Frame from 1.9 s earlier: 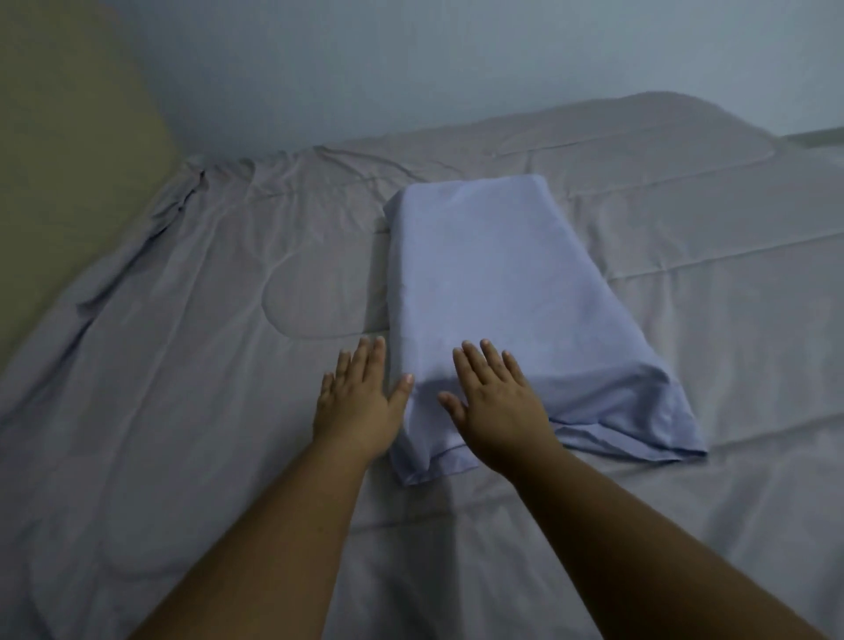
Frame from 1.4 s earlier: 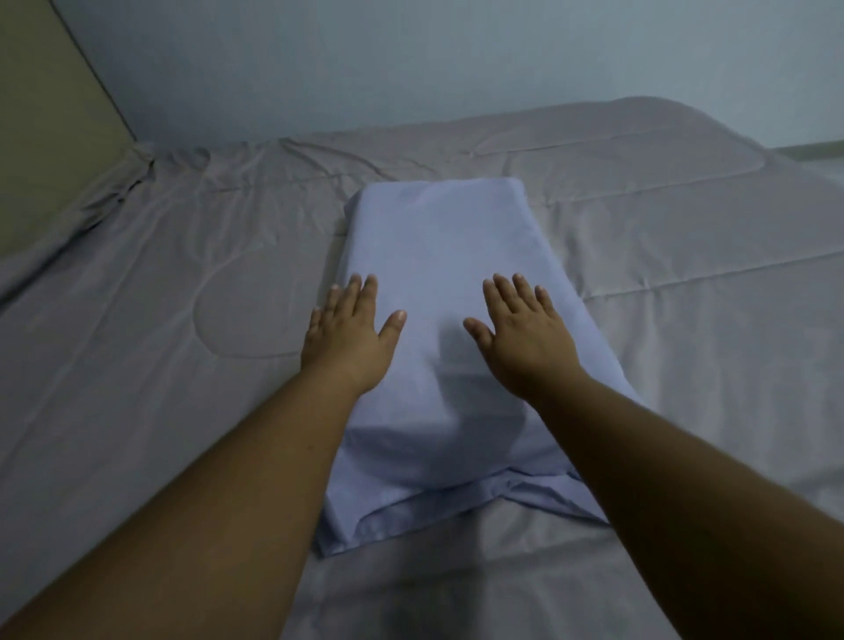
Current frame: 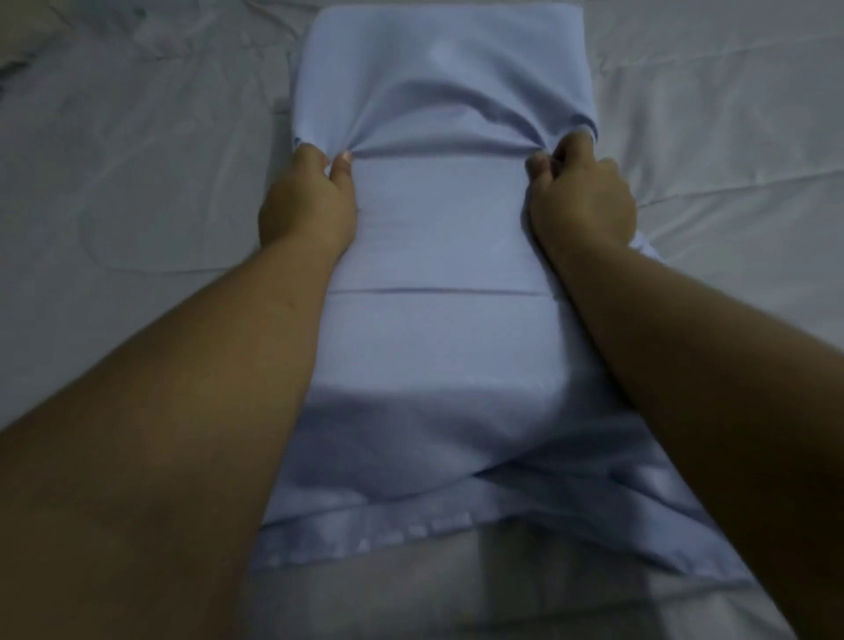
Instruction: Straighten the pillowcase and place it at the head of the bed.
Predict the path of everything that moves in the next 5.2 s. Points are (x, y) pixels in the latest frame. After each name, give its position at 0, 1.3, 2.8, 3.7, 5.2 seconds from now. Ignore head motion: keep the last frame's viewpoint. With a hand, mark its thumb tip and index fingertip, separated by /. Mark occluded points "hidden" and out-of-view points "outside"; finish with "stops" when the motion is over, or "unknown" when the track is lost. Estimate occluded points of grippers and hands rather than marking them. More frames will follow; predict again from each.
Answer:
pillow in lavender pillowcase: (448, 257) outside outside outside outside
left hand: (338, 149)/(319, 162) (128, 590)/(97, 570) (187, 180)/(192, 176) (478, 542)/(416, 418) outside
right hand: (546, 153)/(572, 152) outside (735, 163)/(718, 163) (554, 537)/(590, 420) outside

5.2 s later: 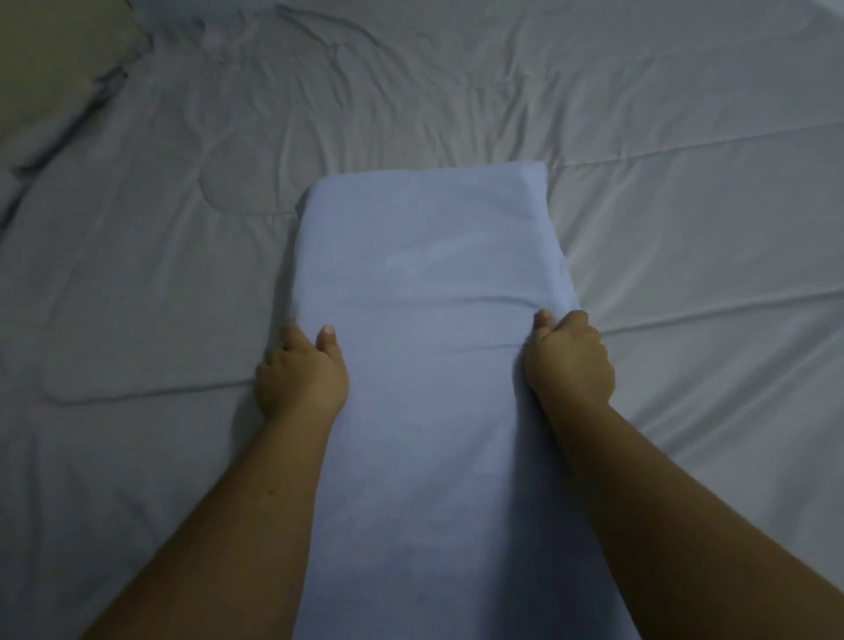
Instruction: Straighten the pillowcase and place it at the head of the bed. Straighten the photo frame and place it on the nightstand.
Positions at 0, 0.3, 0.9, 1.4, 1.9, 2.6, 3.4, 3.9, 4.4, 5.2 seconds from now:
pillow in lavender pillowcase: (438, 416) (433, 410) (168, 393) outside outside outside outside outside hidden hidden
left hand: (324, 328)/(281, 329) (301, 314)/(292, 346) outside outside outside outside outside outside outside outside
right hand: (550, 311)/(570, 327) (546, 298)/(557, 325) (212, 285)/(245, 309) outside outside/(27, 320) outside outside outside outside outside

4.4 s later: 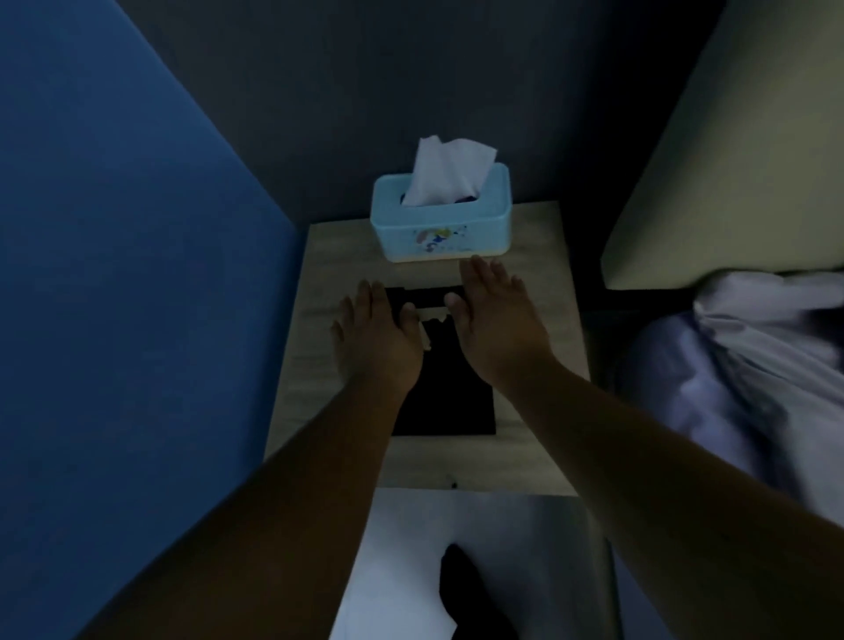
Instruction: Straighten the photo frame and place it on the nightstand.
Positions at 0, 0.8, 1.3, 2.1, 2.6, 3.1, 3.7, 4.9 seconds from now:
black-backed photo frame: (442, 363) (442, 363) (442, 363) (426, 375) (407, 375) (396, 374) (378, 323) (370, 310)
left hand: (405, 303)/(371, 278) (389, 329)/(365, 328) (415, 376)/(378, 363) (377, 380)/(361, 370) (341, 357)/(341, 342) (336, 348)/(340, 356) (258, 339)/(324, 316) (421, 379)/(408, 329)
right hand: (453, 294)/(467, 257) (416, 315)/(420, 308) (458, 361)/(448, 335) (473, 350)/(460, 323) (476, 403)/(440, 366) (473, 387)/(443, 361) (452, 337)/(435, 312) (416, 365)/(389, 326)

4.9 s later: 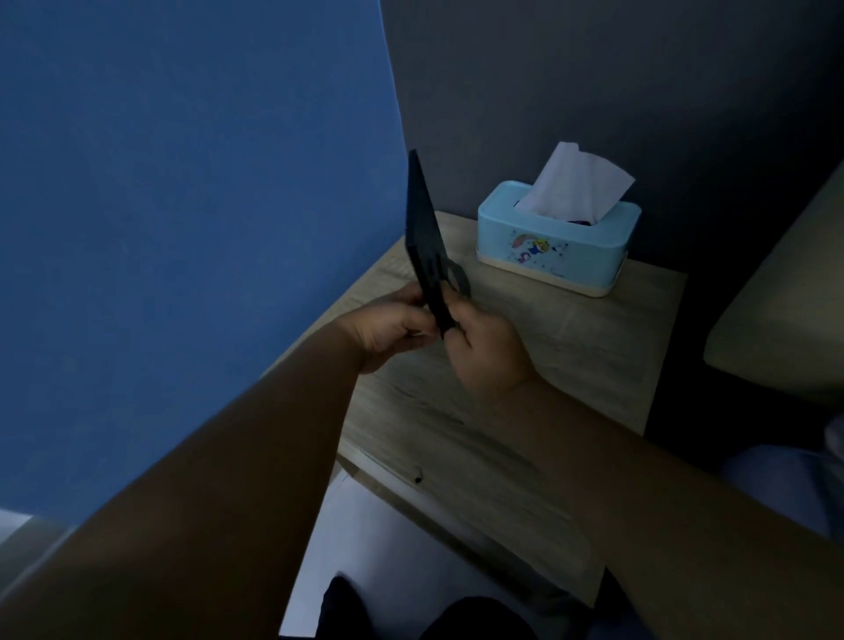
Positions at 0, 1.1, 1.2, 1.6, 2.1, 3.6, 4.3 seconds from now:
black-backed photo frame: (429, 248) (443, 269) (440, 268) (445, 266) (480, 272) (507, 286) (505, 286)
left hand: (440, 336)/(456, 296) (422, 323)/(428, 299) (420, 323)/(429, 301) (434, 325)/(446, 306) (428, 336)/(474, 273) (432, 323)/(434, 258) (446, 316)/(430, 259)
right hand: (444, 322)/(439, 277) (494, 328)/(494, 283) (490, 319)/(494, 276) (445, 359)/(453, 277) (467, 351)/(476, 294) (540, 282)/(601, 245) (540, 282)/(596, 246)

